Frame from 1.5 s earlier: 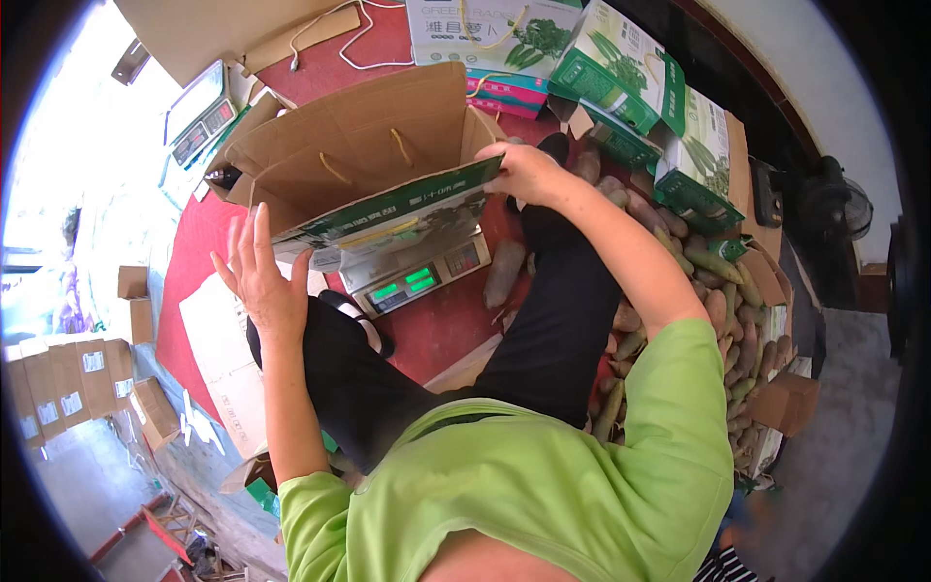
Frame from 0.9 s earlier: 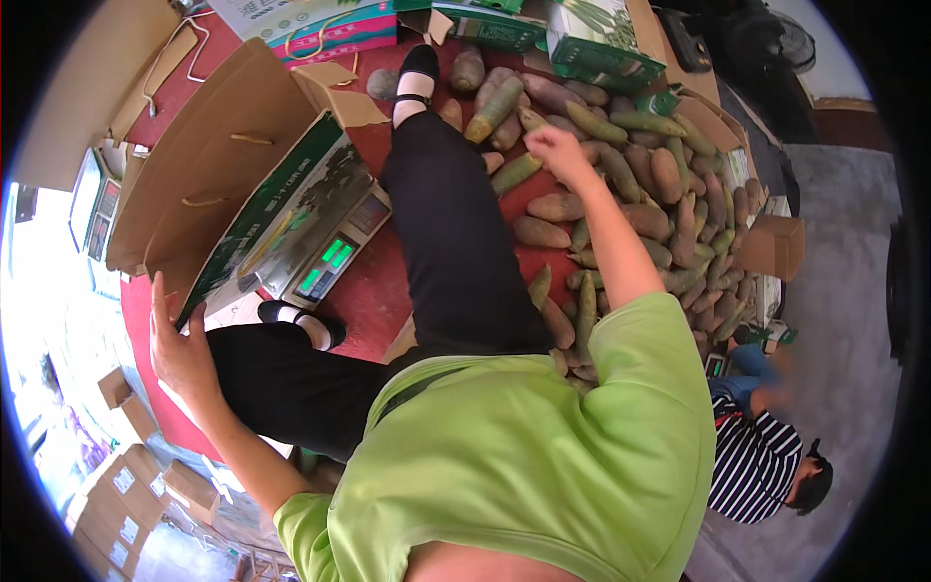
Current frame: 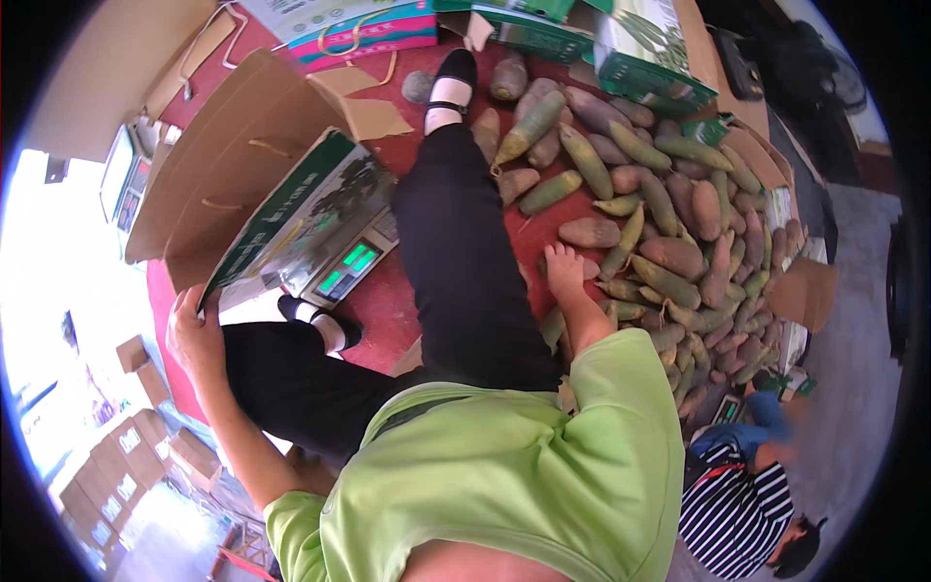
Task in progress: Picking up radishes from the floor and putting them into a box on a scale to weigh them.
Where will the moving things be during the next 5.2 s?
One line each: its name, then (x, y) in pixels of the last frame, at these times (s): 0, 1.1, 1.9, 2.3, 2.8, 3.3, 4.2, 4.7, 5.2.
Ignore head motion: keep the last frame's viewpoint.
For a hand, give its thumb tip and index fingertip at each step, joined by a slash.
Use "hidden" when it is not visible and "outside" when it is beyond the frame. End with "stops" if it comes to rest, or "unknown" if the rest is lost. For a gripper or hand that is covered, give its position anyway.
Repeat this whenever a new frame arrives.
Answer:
green and white cardboard gift box: (262, 182) (232, 199) (248, 202) (266, 197) (266, 197) (260, 198) (245, 205) (253, 175) (265, 196)
reddish-brown radish: (570, 268) (331, 47) hidden hidden hidden hidden (303, 192) stops
long green radish: (551, 327) (551, 327) (551, 327) (551, 327) (556, 321) (550, 285) hidden (215, 242) hidden
left hand: (211, 292)/(206, 288) (229, 294)/(226, 296) (221, 307)/(219, 296) (220, 298)/(217, 290) (217, 294)/(211, 291) (222, 299)/(218, 290) (232, 305)/(230, 298) (230, 305)/(226, 290) (220, 296)/(217, 287)
right hand: (553, 262)/(549, 251) (414, 39)/outside (316, 149)/(309, 135) (533, 158)/(537, 141) (551, 314)/(576, 305) (536, 301)/(553, 287) (364, 46)/outside (240, 235)/(234, 218) (454, 134)/(449, 109)

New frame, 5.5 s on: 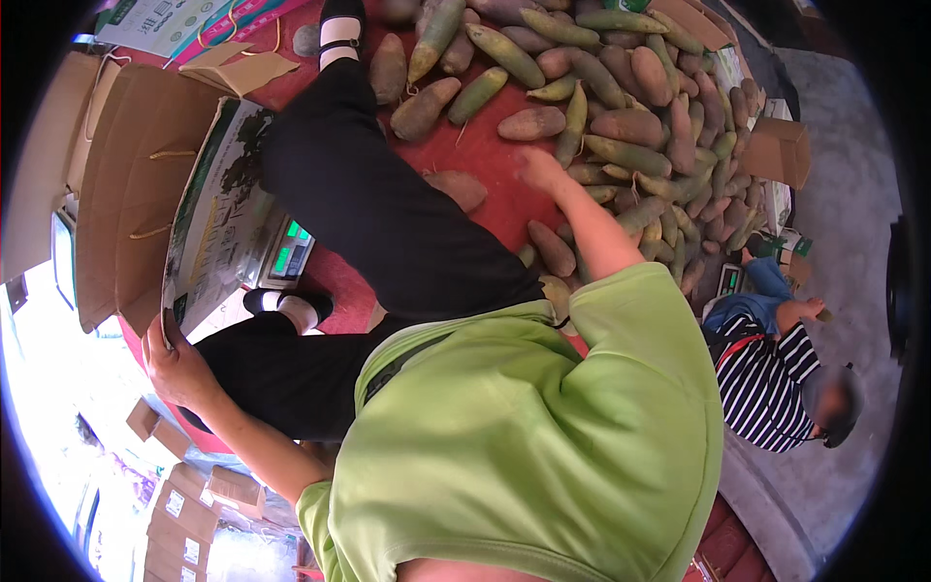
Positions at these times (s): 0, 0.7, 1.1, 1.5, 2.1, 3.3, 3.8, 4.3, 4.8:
green and white cardboard gift box: (182, 196) (176, 201) (174, 207) (158, 212) (150, 230) (169, 208) (171, 202) (164, 201) (155, 216)
plump brownish radish: (551, 247) (535, 240) (529, 234) (501, 160) (57, 188) hidden hidden (188, 192) (188, 192)
tapered green radish: (562, 236) (562, 236) (562, 236) (562, 236) (562, 236) (562, 236) (545, 226) (522, 219) (410, 54)
left hand: (167, 317)/(159, 315) (167, 319)/(160, 315) (174, 324)/(165, 312) (182, 328)/(173, 316) (188, 329)/(181, 324) (169, 322)/(163, 315) (168, 321)/(161, 314) (177, 325)/(167, 311) (182, 321)/(174, 313)
right hand: (515, 172)/(516, 158) (541, 245)/(546, 227) (536, 245)/(537, 226) (508, 168)/(512, 138) (162, 84)/(126, 31) (508, 151)/(512, 144) (542, 243)/(558, 221) (530, 232)/(537, 213) (454, 74)/(462, 29)

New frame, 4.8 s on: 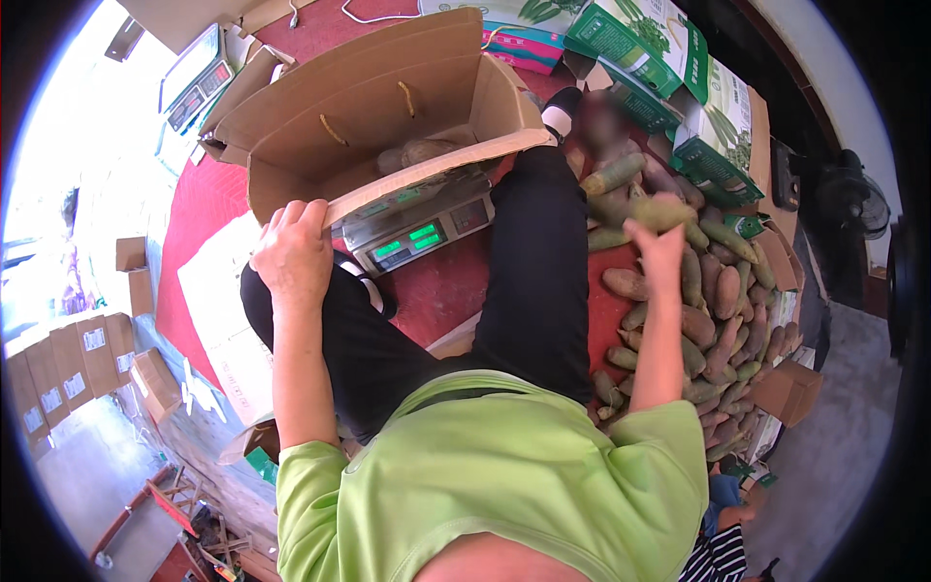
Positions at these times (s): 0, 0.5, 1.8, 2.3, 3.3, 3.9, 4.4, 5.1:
green and white cardboard gift box: (381, 128) (373, 129) (391, 133) (384, 132) (390, 145) (374, 141) (399, 147) (390, 134)
tapered green radish: (659, 212) (423, 81) hidden hidden (385, 137) stops
thick grey-green radish: (648, 387) (648, 387) (648, 387) (642, 369) (659, 249) (411, 88) hidden hidden
left hand: (320, 222)/(322, 210) (314, 222)/(319, 207) (304, 200)/(293, 192) (303, 201)/(297, 194) (314, 214)/(316, 200) (318, 215)/(321, 203) (317, 203)/(321, 189) (300, 196)/(290, 186)
right hand: (631, 223)/(654, 198) (402, 68)/(418, 54) (596, 377)/(603, 371) (650, 367)/(670, 358) (663, 253)/(685, 240) (431, 75)/(460, 35) (646, 199)/(644, 186) (613, 399)/(615, 398)

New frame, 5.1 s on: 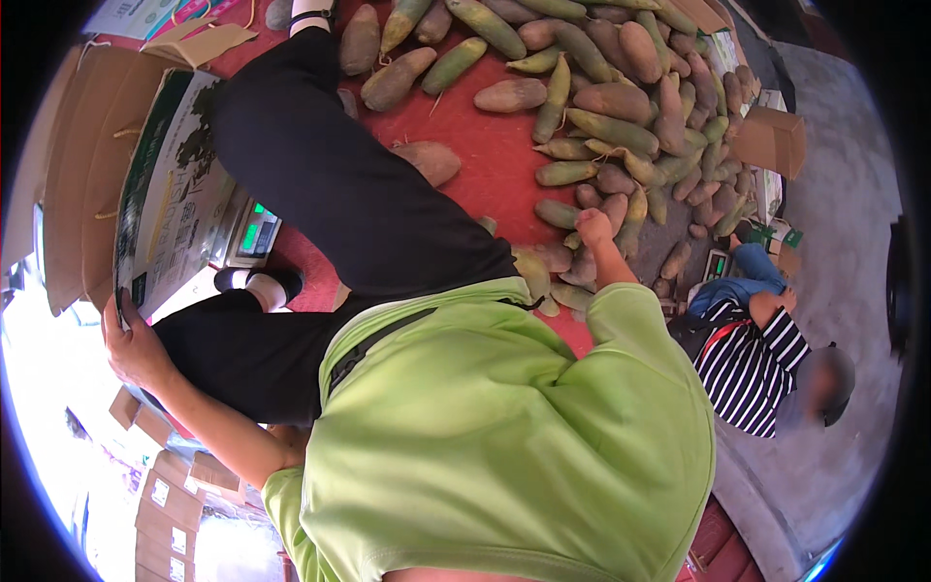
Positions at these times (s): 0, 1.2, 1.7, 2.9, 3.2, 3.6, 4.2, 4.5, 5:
green and white cardboard gift box: (145, 175) (132, 198) (111, 208) (139, 182) (138, 178) (134, 183) (128, 193) (128, 193) (136, 207)
long pinkish-brown radish: (585, 262) (568, 192) outside (137, 222) stops
short green radish: (486, 227) (486, 227) (486, 227) (486, 227) (486, 227) (486, 227) (540, 217) (508, 121) (116, 86)
left hand: (124, 295)/(117, 292) (133, 295)/(128, 285) (144, 299)/(140, 297) (129, 295)/(124, 285) (125, 292)/(119, 287) unknown
right hand: (577, 220)/(580, 218) (577, 186)/(595, 172) unknown

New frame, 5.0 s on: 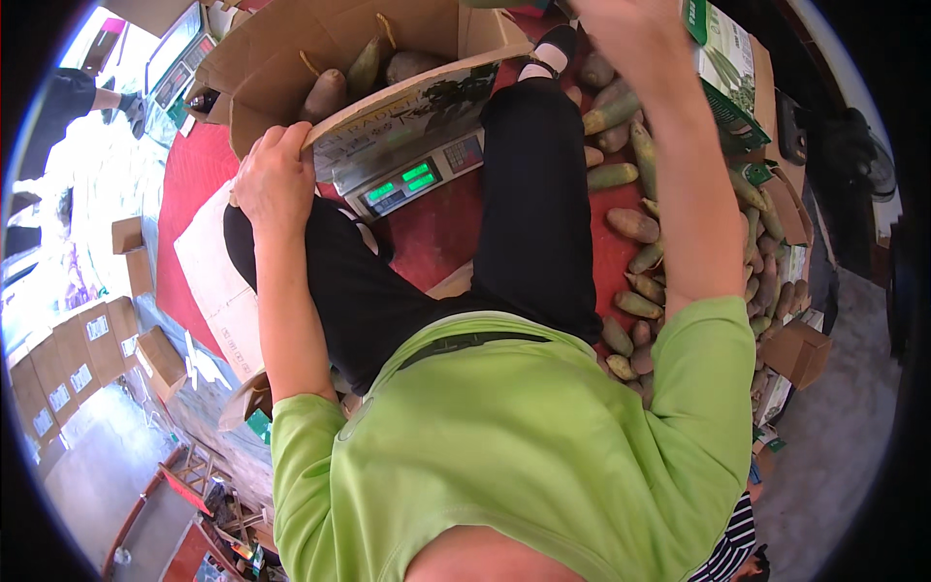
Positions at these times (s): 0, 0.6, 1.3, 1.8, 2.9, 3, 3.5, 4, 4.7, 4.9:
green and white cardboard gift box: (375, 84) (373, 95) (367, 102) (372, 81) (335, 61) (321, 64) (198, 143) (206, 295) (248, 320) (218, 337)
short green radish: (502, 3) hidden hidden hidden (406, 52) (406, 52) (406, 52) (406, 52) hidden hidden
left hand: (304, 140)/(307, 126) (299, 142)/(300, 128) (304, 133)/(293, 118) (299, 128)/(272, 107) (310, 133)/(301, 135) (298, 135)/(293, 139) (184, 241)/(181, 242) (193, 380)/(194, 379) (221, 312)/(220, 300) (248, 242)/(248, 226)
right hand: outside (613, 100)/(618, 81) (608, 302)/(615, 295) (613, 230)/(619, 220) outside outside (221, 16)/(229, 1) (192, 229)/(198, 215) (273, 96)/(277, 93) (455, 15)/(455, 12)

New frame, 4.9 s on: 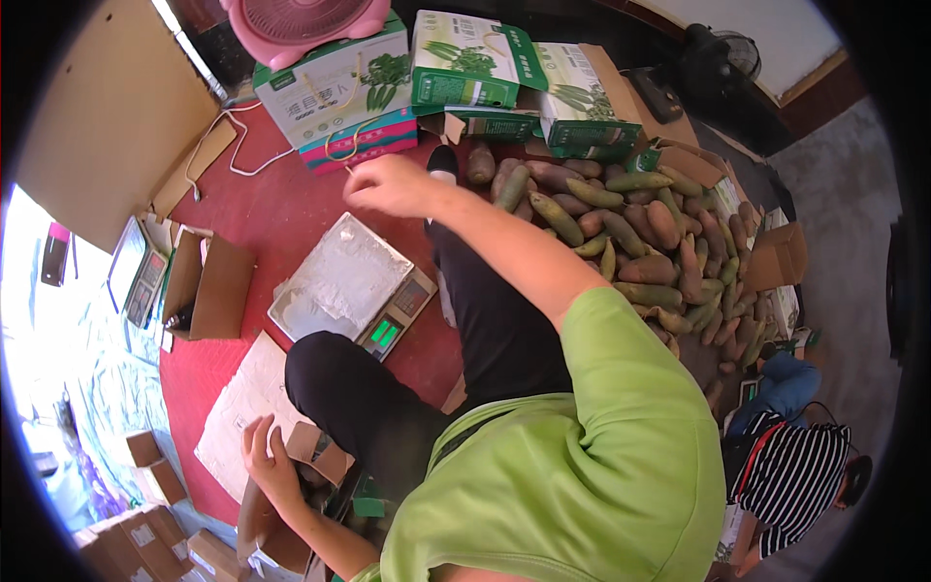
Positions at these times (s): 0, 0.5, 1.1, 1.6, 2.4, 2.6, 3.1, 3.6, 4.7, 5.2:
green and white cardboard gift box: (473, 61) (473, 61) (473, 61) (475, 64) (491, 60) (485, 65) (356, 190) (298, 250) (305, 280) (316, 277)
left hand: (275, 432)/(270, 419) (325, 339)/(321, 330) (306, 333)/(303, 324) (301, 341)/(299, 332) (294, 350)/(291, 343) (292, 360)/(287, 352) (277, 390)/(272, 384) (275, 396)/(265, 384) (296, 341)/(299, 325) (290, 352)/(292, 325)
right hand: (352, 201)/(352, 197) (522, 198)/(521, 200) (483, 133)/(491, 126) (484, 104)/(491, 108) (531, 54)/(533, 54) (532, 47)/(528, 45) (359, 145)/(355, 135) (400, 210)/(389, 205) (408, 212)/(391, 190) (410, 191)/(400, 178)

